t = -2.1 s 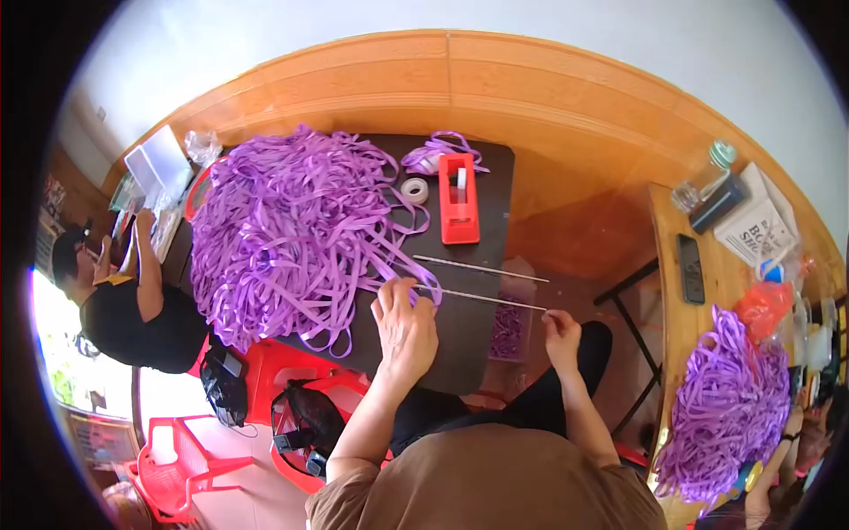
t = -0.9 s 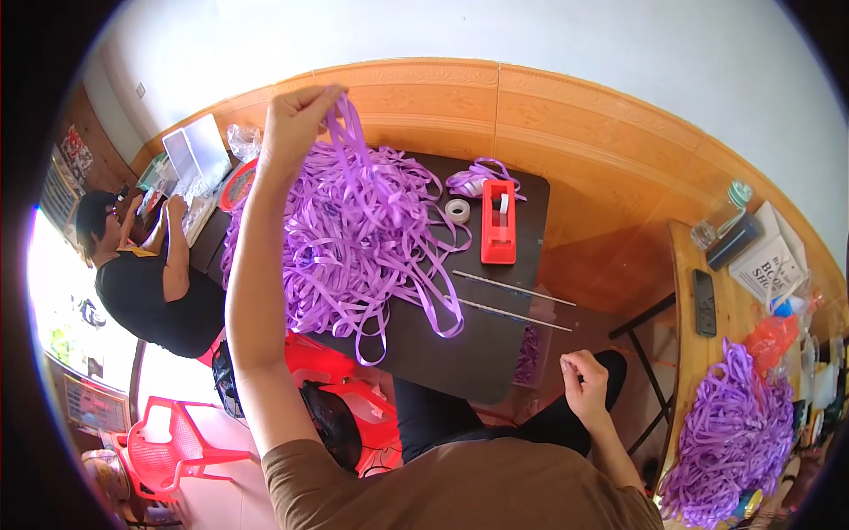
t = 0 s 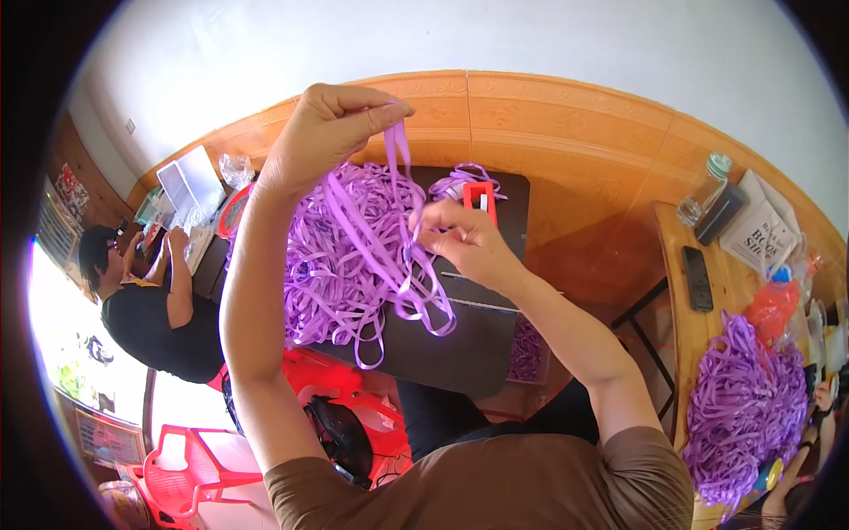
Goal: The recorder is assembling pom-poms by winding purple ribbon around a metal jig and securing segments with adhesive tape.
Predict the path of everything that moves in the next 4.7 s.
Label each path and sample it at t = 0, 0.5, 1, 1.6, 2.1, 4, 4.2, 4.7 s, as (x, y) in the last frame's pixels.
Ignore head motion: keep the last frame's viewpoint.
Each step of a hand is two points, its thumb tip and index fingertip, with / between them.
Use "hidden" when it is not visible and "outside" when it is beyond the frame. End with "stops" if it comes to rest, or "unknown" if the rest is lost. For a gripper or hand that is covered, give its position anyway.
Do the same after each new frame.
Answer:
purple ribbon loop: (401, 192) (404, 215) (478, 272) (521, 324) (540, 336) (535, 303) (533, 311) (532, 339)
left hand: (400, 114)/(406, 114) (370, 143)/(377, 144) (333, 197)/(327, 197) (358, 192)/(351, 195) (556, 331)/(566, 313) (534, 318)/(539, 313) (535, 330)/(539, 327) (534, 382)/(540, 380)
right hand: (420, 242)/(412, 211) (435, 262)/(425, 259) (555, 280)/(545, 276) (586, 329)/(580, 322) (569, 349)/(561, 326) (535, 295)/(530, 289) (527, 333)/(524, 325) (516, 384)/(513, 383)

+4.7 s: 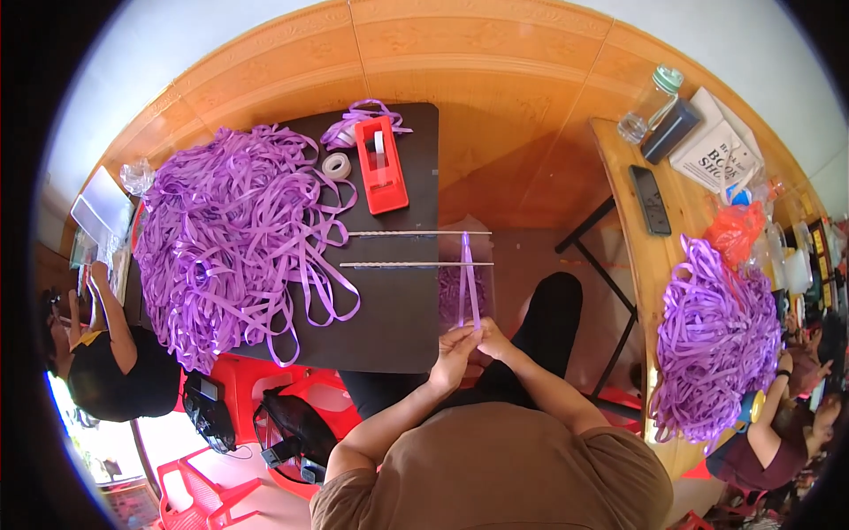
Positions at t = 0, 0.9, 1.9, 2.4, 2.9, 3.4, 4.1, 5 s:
purple ribbon loop: (468, 285) (465, 293) (469, 306) (470, 296) (466, 301) (463, 293) (467, 290) (461, 217)
left hand: (478, 336)/(484, 332) (465, 356)/(463, 348) (476, 338)/(472, 338) (475, 308)/(470, 299) (471, 315)/(478, 313) (463, 324)/(476, 325) (470, 332)/(479, 347) (448, 376)/(476, 369)
right hand: (462, 335)/(458, 334) (462, 353)/(458, 351) (465, 385)/(462, 381) (467, 392)/(461, 385) (466, 392)/(461, 385) (483, 309)/(472, 296) (473, 314)/(464, 297) (462, 198)/(461, 207)

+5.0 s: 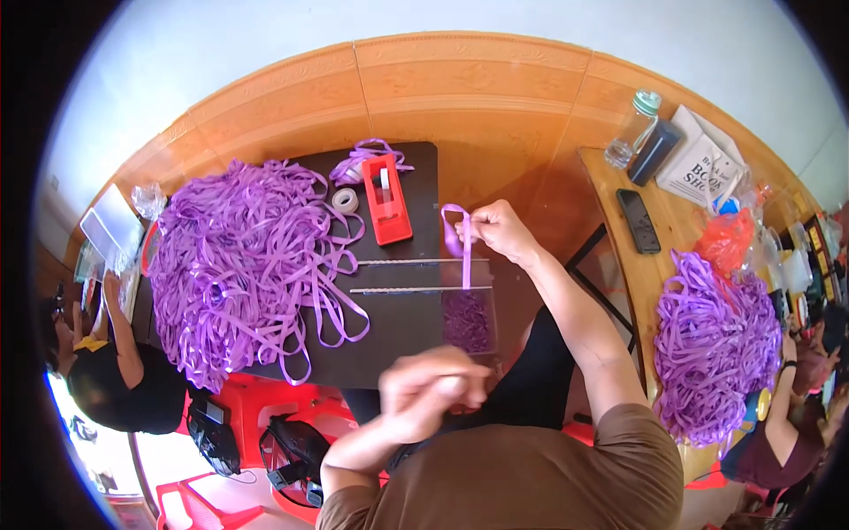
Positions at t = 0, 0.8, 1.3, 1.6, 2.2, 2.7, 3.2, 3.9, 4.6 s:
purple ribbon loop: (464, 245) (464, 277) (466, 299) (470, 301) (470, 307) (470, 253) (467, 275) stops
left hand: (455, 379)/(479, 374) (469, 281)/(468, 268) (470, 337)/(481, 337) (471, 354)/(482, 362) (480, 368)/(483, 368) (481, 313)/(474, 296) (472, 274)/(475, 263) (468, 294)/(472, 282) (444, 281)/(475, 288)
right hand: (465, 228)/(464, 236) (472, 290)/(469, 288) (494, 318)/(493, 312) (480, 341)/(472, 329) (471, 339)/(469, 333) (460, 240)/(465, 242) (466, 273)/(462, 274) (471, 300)/(465, 298) (469, 301)/(464, 304)

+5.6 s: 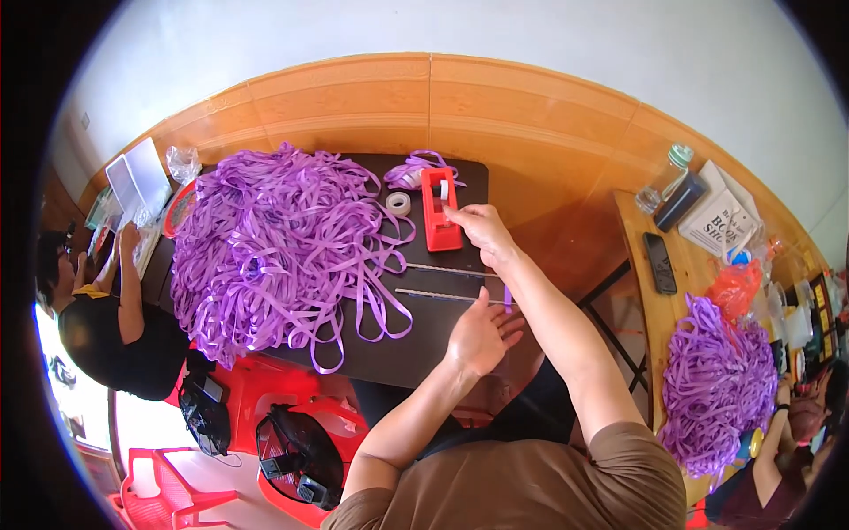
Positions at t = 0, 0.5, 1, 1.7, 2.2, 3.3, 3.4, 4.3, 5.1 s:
piece of clear tape: hidden (441, 216) (446, 239) (505, 282) (506, 290) hidden hidden hidden hidden
right hand: (445, 213)/(448, 224) (439, 227)/(440, 230) (447, 244)/(451, 252) (512, 287)/(512, 293) (507, 292)/(518, 299) (497, 294)/(516, 294) (500, 292)/(516, 292) (533, 282)/(521, 270) (538, 270)/(503, 268)

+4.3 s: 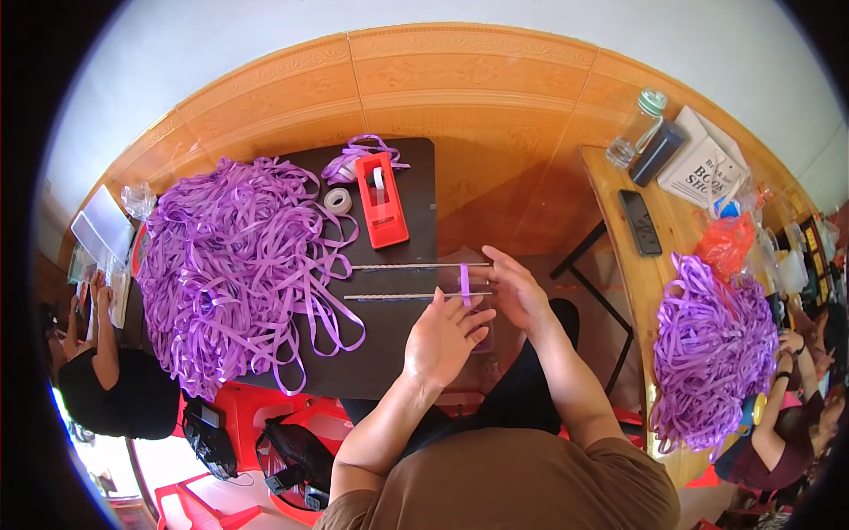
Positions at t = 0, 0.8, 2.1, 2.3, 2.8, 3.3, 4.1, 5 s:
right hand: (497, 265)/(485, 250) (503, 248)/(464, 251) (481, 277)/(469, 279) (468, 280)/(467, 282) (463, 282)/(475, 281) (507, 262)/(503, 253) (496, 271)/(487, 259) (461, 278)/(454, 261)

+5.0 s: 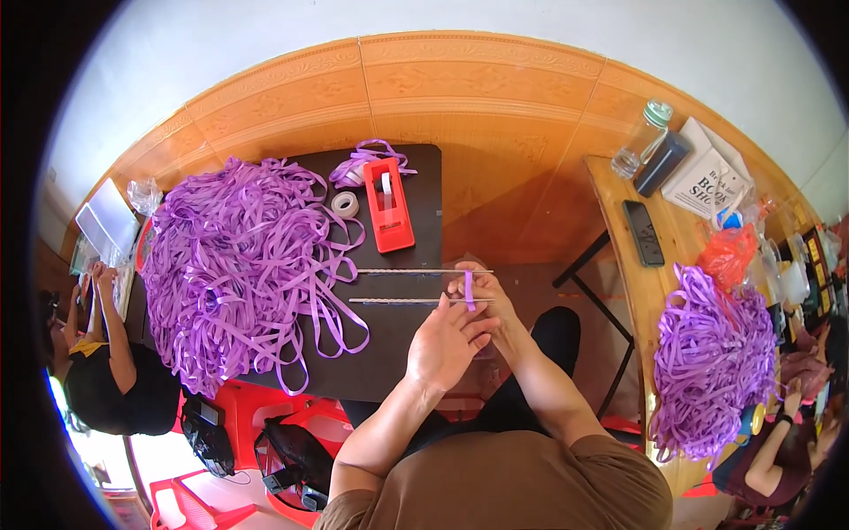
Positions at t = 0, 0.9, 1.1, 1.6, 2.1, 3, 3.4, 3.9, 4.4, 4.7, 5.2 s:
purple ribbon loop: (470, 289) (471, 289) (470, 291) (473, 290) (470, 288) (498, 294) hidden hidden hidden hidden hidden
purple ribbon loop: (345, 319) (345, 319) (345, 319) (345, 319) (345, 319) (345, 319) (345, 319) (382, 339) (452, 364) (462, 349) (482, 363)
left hand: (441, 297)/(479, 299) (442, 296)/(481, 299) (442, 297)/(481, 300) (443, 296)/(480, 302) (442, 296)/(481, 301) (472, 315)/(494, 316) (446, 360)/(436, 333) (472, 400)/(474, 390) (344, 322)/(365, 287) (319, 297)/(324, 292) (195, 240)/(194, 232)
right hand: (465, 284)/(458, 268) (502, 264)/(465, 262) (518, 264)/(495, 259) (473, 282)/(484, 261) (477, 280)/(464, 269) (497, 277)/(491, 266) (510, 291)/(509, 285) (464, 395)/(442, 374) (567, 408)/(562, 393) (587, 387)/(587, 384) (578, 374)/(586, 373)

